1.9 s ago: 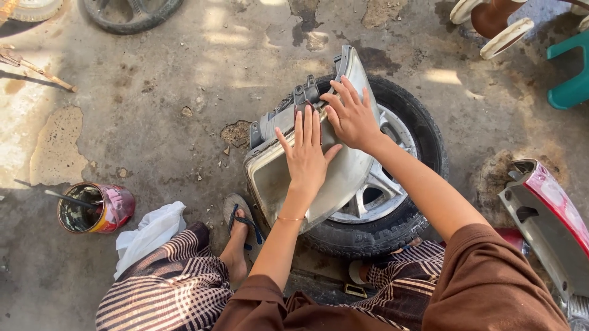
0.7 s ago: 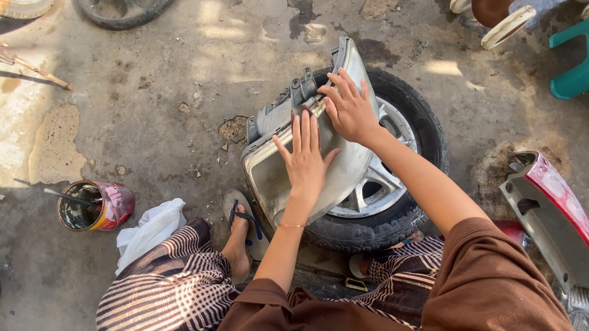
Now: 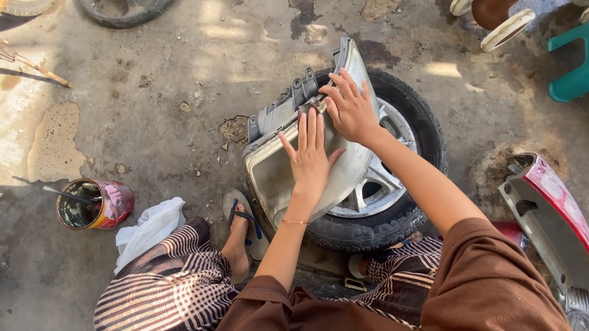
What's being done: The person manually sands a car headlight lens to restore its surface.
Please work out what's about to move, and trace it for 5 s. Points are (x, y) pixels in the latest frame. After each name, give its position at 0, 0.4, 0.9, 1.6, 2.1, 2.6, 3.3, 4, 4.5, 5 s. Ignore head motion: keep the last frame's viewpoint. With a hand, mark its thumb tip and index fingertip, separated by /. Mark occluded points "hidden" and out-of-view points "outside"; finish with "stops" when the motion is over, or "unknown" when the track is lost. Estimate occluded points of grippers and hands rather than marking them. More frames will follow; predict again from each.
car headlight assembly: (317, 145) (316, 146) (317, 151) (321, 148) (322, 153) (312, 153) (325, 137) (324, 137) (325, 135) (322, 143)
small dark sandpaper piece: (310, 110) (291, 148) (301, 118) (309, 113) (301, 135) (293, 143) (312, 136) (334, 114) (320, 124) (300, 153)
left hand: (345, 149)/(321, 115) (329, 181)/(302, 152) (337, 151)/(311, 121) (347, 151)/(320, 116) (333, 168)/(311, 137) (264, 162)/(279, 135) (298, 194)/(285, 152) (295, 140)/(301, 120) (285, 142)/(291, 126) (291, 141)/(289, 136)
right hand: (328, 100)/(322, 91) (329, 100)/(322, 93) (328, 103)/(322, 95) (333, 103)/(327, 95) (314, 110)/(318, 90) (295, 177)/(296, 146) (285, 170)/(305, 139) (310, 142)/(331, 117) (297, 153)/(314, 125) (277, 185)/(294, 155)

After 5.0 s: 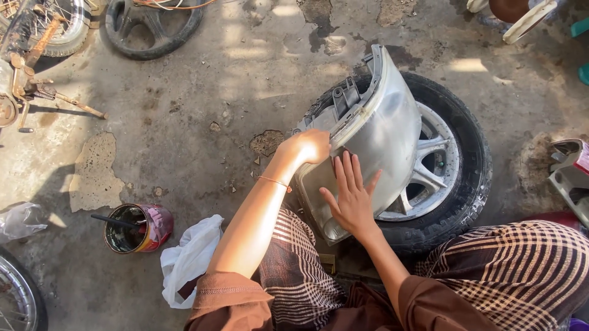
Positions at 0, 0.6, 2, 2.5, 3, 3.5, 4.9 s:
small dark sandpaper piece: (341, 155) (335, 151) (373, 122) (369, 125) (354, 141) (327, 165) (388, 109)
left hand: (329, 145)/(324, 140) (327, 147)/(326, 133) (327, 152)/(318, 134) (327, 153)/(317, 132) (332, 153)/(322, 133) (341, 140)/(321, 134) (338, 138)/(316, 134)
right hand: (320, 189)/(336, 159) (310, 188)/(326, 156) (347, 151)/(369, 125) (345, 155)/(366, 128) (329, 173)/(347, 144) (309, 201)/(322, 167) (362, 135)/(384, 111)

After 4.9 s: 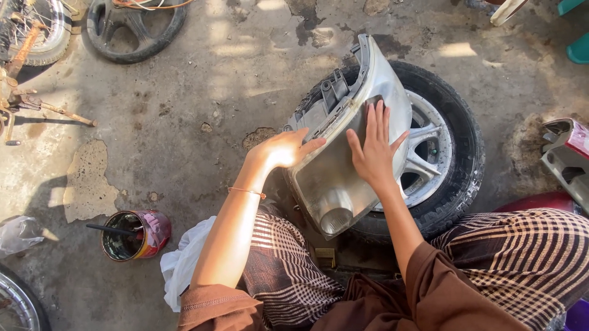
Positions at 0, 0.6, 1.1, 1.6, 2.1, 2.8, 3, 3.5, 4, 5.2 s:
small dark sandpaper piece: (374, 103) (354, 120) (353, 114) (349, 119) (358, 111) (360, 106) (353, 120) (331, 142) (340, 137) (324, 153)
left hand: (325, 136)/(304, 132) (326, 137)/(305, 132) (323, 140)/(299, 134) (322, 138)/(300, 133) (325, 139)/(302, 134) (325, 138)/(301, 133) (326, 139)/(303, 133) (328, 140)/(305, 134) (323, 142)/(301, 135) (310, 146)/(304, 132)
right hand: (350, 130)/(371, 105) (328, 152)/(349, 122) (331, 145)/(349, 116) (328, 151)/(344, 122) (332, 144)/(352, 113) (332, 137)/(357, 108) (326, 155)/(348, 122) (306, 183)/(325, 145) (313, 173)/(333, 139) (302, 196)/(316, 157)

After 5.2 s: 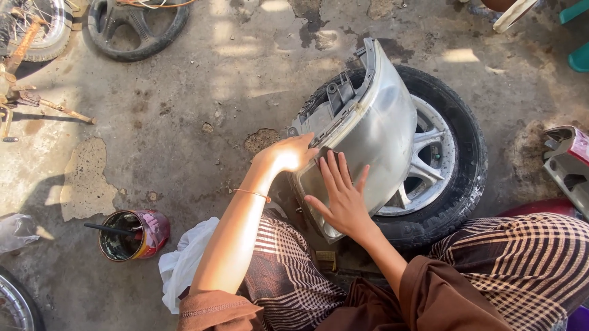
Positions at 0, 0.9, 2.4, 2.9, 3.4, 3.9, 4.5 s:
small dark sandpaper piece: (329, 155) (383, 84) (365, 113) (376, 103) (377, 112) (372, 112) (344, 144)
left hand: (315, 148)/(308, 135) (303, 159)/(309, 137) (308, 144)/(290, 129) stops
right hand: (306, 198)/(321, 160) (360, 105)/(378, 84) (345, 160)/(362, 119) (352, 146)/(371, 107) (354, 157)/(373, 117) (351, 164)/(367, 117) (340, 198)/(341, 149)

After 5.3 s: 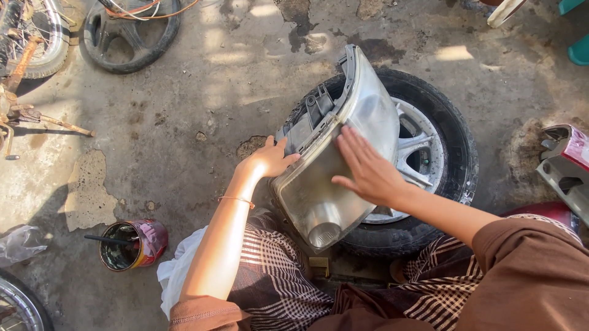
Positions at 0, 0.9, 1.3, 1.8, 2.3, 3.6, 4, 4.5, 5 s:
small dark sandpaper piece: (343, 132) (326, 162) (324, 163) (324, 157) (328, 152) (335, 136) (316, 168) (310, 178) (317, 160)
left hand: (295, 153)/(280, 140) (301, 148)/(279, 124) (303, 156)/(289, 143) stops
right hand: (331, 182)/(339, 135) (326, 208)/(324, 163) (324, 213)/(319, 168) (324, 208)/(320, 161) (325, 202)/(325, 155) (328, 184)/(330, 139) (323, 212)/(314, 170) (319, 226)/(309, 181) (317, 209)/(315, 165)

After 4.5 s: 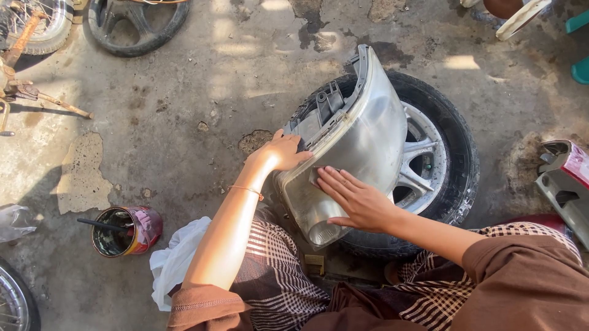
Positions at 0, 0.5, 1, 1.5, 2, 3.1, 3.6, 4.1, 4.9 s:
small dark sandpaper piece: (319, 174) (327, 156) (342, 137) (346, 126) (353, 116) (363, 112) (352, 119) (334, 136) (324, 153)
left hand: (311, 151)/(295, 138) (309, 150)/(296, 137) (302, 149)/(295, 138) stops
right hand: (324, 222)/(318, 176) (324, 205)/(325, 161) (327, 186)/(338, 139) (332, 175)/(344, 129) (339, 163)/(351, 120) (344, 158)/(361, 116) (338, 164)/(350, 121) (330, 182)/(331, 139) (323, 203)/(319, 158)

